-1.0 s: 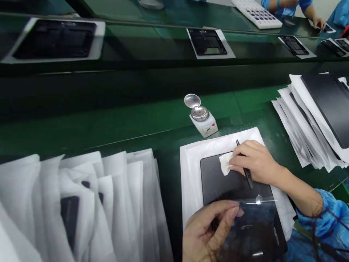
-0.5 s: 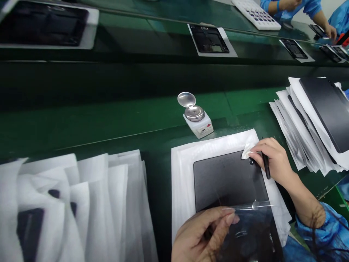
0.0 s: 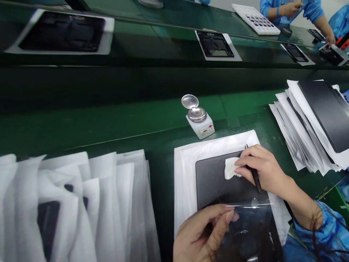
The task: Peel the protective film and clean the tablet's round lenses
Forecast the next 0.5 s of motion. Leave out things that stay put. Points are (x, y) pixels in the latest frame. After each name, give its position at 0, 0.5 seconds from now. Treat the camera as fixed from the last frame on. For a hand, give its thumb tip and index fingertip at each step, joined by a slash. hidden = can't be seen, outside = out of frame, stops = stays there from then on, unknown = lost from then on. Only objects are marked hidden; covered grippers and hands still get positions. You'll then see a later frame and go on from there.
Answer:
black tweezers: (255, 174) (284, 187)
right hand: (238, 167)/(235, 168) (271, 198)/(277, 194)

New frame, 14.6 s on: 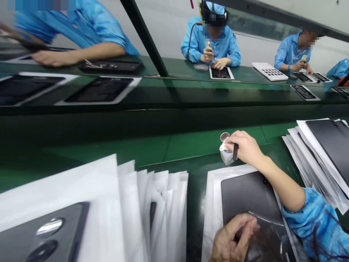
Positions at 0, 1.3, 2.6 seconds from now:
black tweezers: (236, 151) (286, 211) (291, 199)
clear protective film: (267, 237) (265, 227) (269, 229)
left hand: (254, 221)/(257, 226) (250, 214)/(246, 203) (264, 221)/(263, 229)
right hand: (226, 143)/(224, 147) (266, 217)/(258, 194) (272, 213)/(278, 211)

